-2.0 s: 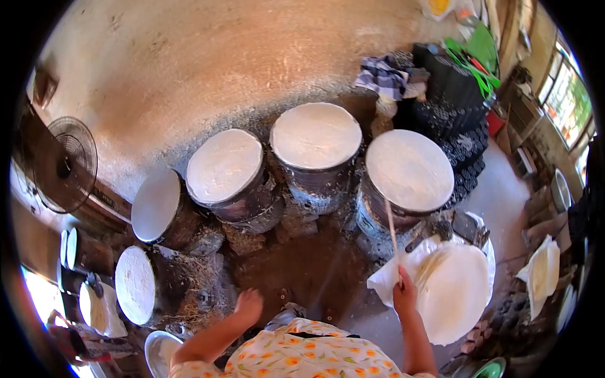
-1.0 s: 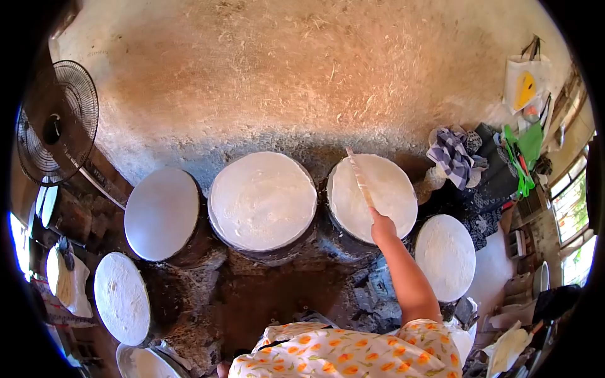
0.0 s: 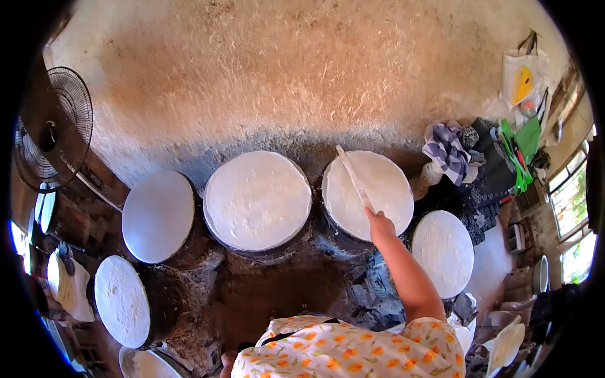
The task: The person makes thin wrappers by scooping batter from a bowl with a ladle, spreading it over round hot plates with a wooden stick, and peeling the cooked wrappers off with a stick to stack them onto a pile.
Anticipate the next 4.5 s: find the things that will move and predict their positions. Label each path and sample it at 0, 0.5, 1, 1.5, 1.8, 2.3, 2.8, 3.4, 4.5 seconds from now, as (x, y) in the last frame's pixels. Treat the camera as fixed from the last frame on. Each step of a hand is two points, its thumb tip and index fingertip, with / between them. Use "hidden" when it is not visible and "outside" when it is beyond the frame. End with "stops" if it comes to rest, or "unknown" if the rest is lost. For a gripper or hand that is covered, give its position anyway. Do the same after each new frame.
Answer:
flat wooden spreading stick: (356, 183) (352, 194) (359, 184) (346, 178) (345, 192) (291, 189) (274, 190) (210, 240) (147, 299)
left hand: (238, 350)/(236, 353) (240, 349)/(239, 351) (237, 348)/(236, 352) (241, 353)/(240, 356) (238, 347)/(238, 349) (242, 366)/(245, 367) outside outside outside
right hand: (376, 223)/(367, 209) (379, 241)/(366, 223) (381, 229)/(377, 208) (367, 214)/(358, 201) (374, 233)/(363, 218) (333, 228)/(317, 213) (296, 223)/(292, 211) (250, 277)/(232, 261) (193, 331)/(176, 323)

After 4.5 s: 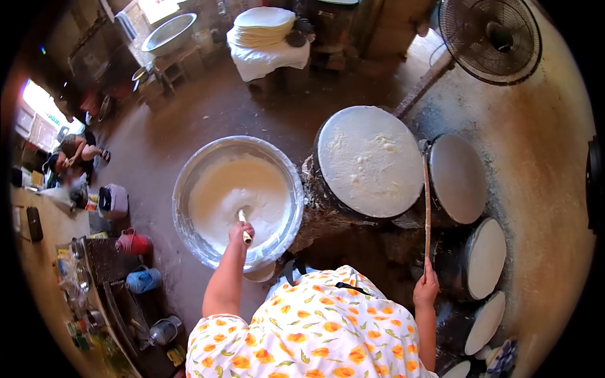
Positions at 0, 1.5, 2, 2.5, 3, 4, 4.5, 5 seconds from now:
flat wooden spreading stick: (427, 215) (384, 178) (365, 182) (481, 196) (481, 223) (485, 186) (475, 171) (477, 181)
ladle with wooden handle: (243, 222) (192, 241) (277, 173) (489, 176) (480, 180) (482, 150) (478, 134) (472, 132)
left hand: (244, 221)/(243, 223) (200, 279)/(205, 275) (268, 208)/(270, 209) (479, 201)/(479, 201) (467, 189)/(472, 177) (473, 160)/(475, 158) (469, 145)/(469, 146) (459, 146)/(464, 149)
right hand: (426, 277)/(429, 260) (406, 238)/(405, 219) (399, 253)/(395, 236) (468, 257)/(480, 238) (464, 273)/(474, 258) (474, 224)/(480, 211) (466, 211)/(470, 196) (471, 216)/(475, 202)

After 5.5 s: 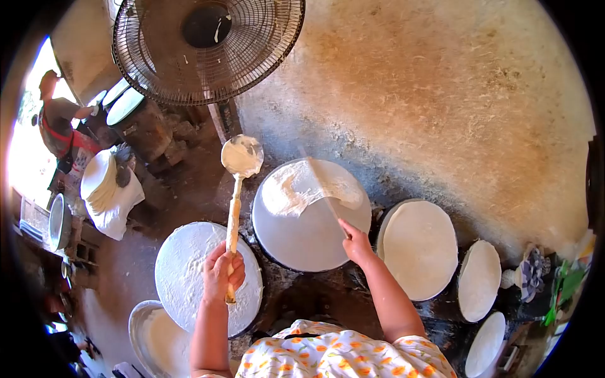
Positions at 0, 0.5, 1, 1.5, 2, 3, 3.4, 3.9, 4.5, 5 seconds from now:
flat wooden spreading stick: (325, 194) (296, 212) (302, 233) (319, 223) (326, 229) (298, 273) (354, 262) (360, 248) (350, 209) (372, 227)
ladle with wooden handle: (234, 208) (234, 220) (236, 234) (243, 246) (254, 265) (197, 301) (219, 297) (249, 283) stops
left hand: (230, 254)/(236, 246) (233, 266)/(239, 254) (241, 282)/(245, 268) (251, 292)/(255, 287) (262, 311)/(266, 305) (201, 338)/(207, 335) (216, 333)/(222, 335) (242, 324)/(247, 326) (242, 329)/(248, 328) (242, 328)/(248, 318)
right hand: (347, 239)/(341, 220) (349, 248)/(334, 233) (360, 258)/(343, 247) (368, 245)/(352, 234) (367, 256)/(355, 245) (328, 321)/(317, 306) (357, 314)/(358, 298) (367, 297)/(365, 283) (362, 258)/(360, 242) (376, 278)/(376, 257)

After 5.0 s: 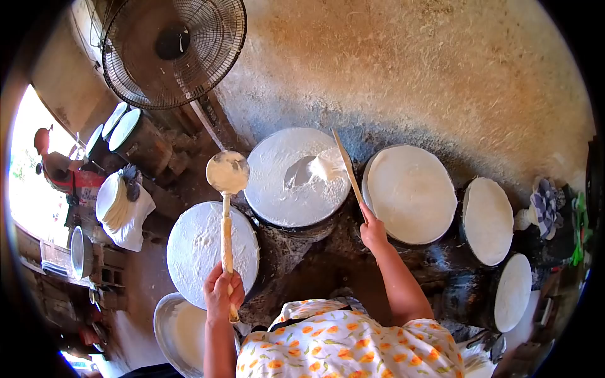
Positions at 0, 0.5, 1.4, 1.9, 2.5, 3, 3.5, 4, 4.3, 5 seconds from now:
flat wooden spreading stick: (351, 174) (324, 192) (305, 207) (280, 181) (313, 217) (240, 245) (217, 283) (305, 275) (367, 244) (442, 251)
ladle with wooden handle: (226, 224) (236, 224) (261, 227) (235, 245) (115, 289) (186, 355) (216, 356) (221, 349) (233, 345) hidden
left hand: (228, 272)/(233, 262) (236, 269)/(241, 271) (262, 250)/(265, 253) (228, 287)/(240, 276) (135, 334)/(136, 312) (188, 362)/(190, 362) (214, 357)/(215, 358) (217, 345)/(220, 345) (235, 338)/(238, 337) (336, 236)/(335, 229)
right hand: (367, 224)/(362, 203) (346, 246)/(339, 225) (344, 256)/(333, 236) (334, 242)/(321, 223) (352, 263)/(338, 246) (301, 274)/(282, 262) (275, 300)/(251, 292) (354, 316)/(343, 302) (388, 287)/(387, 267) (443, 306)/(449, 289)

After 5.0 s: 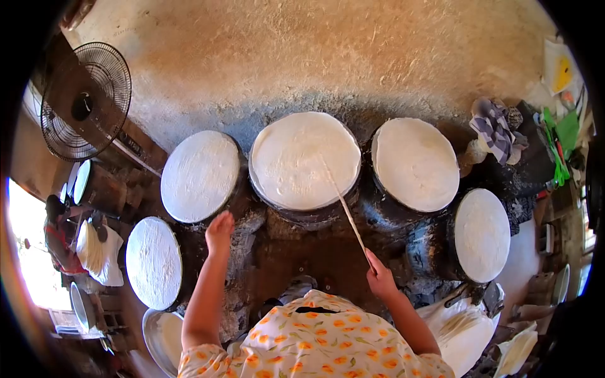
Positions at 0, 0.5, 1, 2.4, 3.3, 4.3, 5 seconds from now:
flat wooden spreading stick: (346, 210) (385, 228) (402, 245) outside (435, 183) (425, 183) (318, 189)
thin round cooked wrapper: (305, 161) (306, 160) (318, 139) (472, 365) (476, 334) (476, 334) hidden
left hand: (227, 219)/(227, 214) (259, 149)/(253, 143) (268, 124)/(264, 128) (439, 352)/(441, 351) (265, 270)/(265, 268) (288, 265)/(289, 260) (255, 337)/(252, 332)
right hand: (371, 271)/(368, 250) (375, 296)/(383, 276) (384, 304)/(395, 286) outside (426, 235)/(436, 213) (435, 239)/(433, 215) (365, 242)/(350, 222)

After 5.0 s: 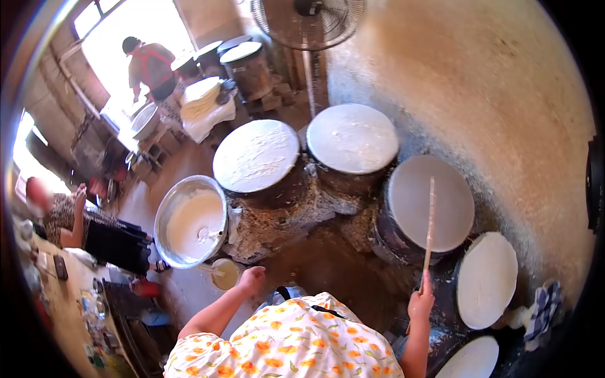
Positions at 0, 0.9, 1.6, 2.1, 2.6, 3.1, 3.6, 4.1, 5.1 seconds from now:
flat wooden spreading stick: (430, 230) (241, 147) (270, 166) (262, 141) (266, 147) (240, 156) (240, 171) (344, 156) (451, 240)
ladle with wooden handle: (206, 255) (206, 255) (204, 236) (176, 203) (120, 195) (140, 230) (151, 189) (283, 132) (457, 162)
left hand: (263, 275)/(264, 270) (211, 226)/(221, 228) (198, 233)/(197, 235) (171, 207)/(174, 207) (118, 209)/(120, 205) (136, 240)/(138, 238) (140, 203)/(146, 200) (262, 157)/(274, 146) (434, 161)/(446, 154)
right hand: (419, 293)/(425, 271) (258, 179)/(251, 165) (284, 216)/(275, 193) (278, 170)/(275, 161) (289, 193)/(279, 173) (268, 200)/(255, 181) (264, 222)/(255, 203) (358, 235)/(356, 210) (407, 298)/(424, 283)

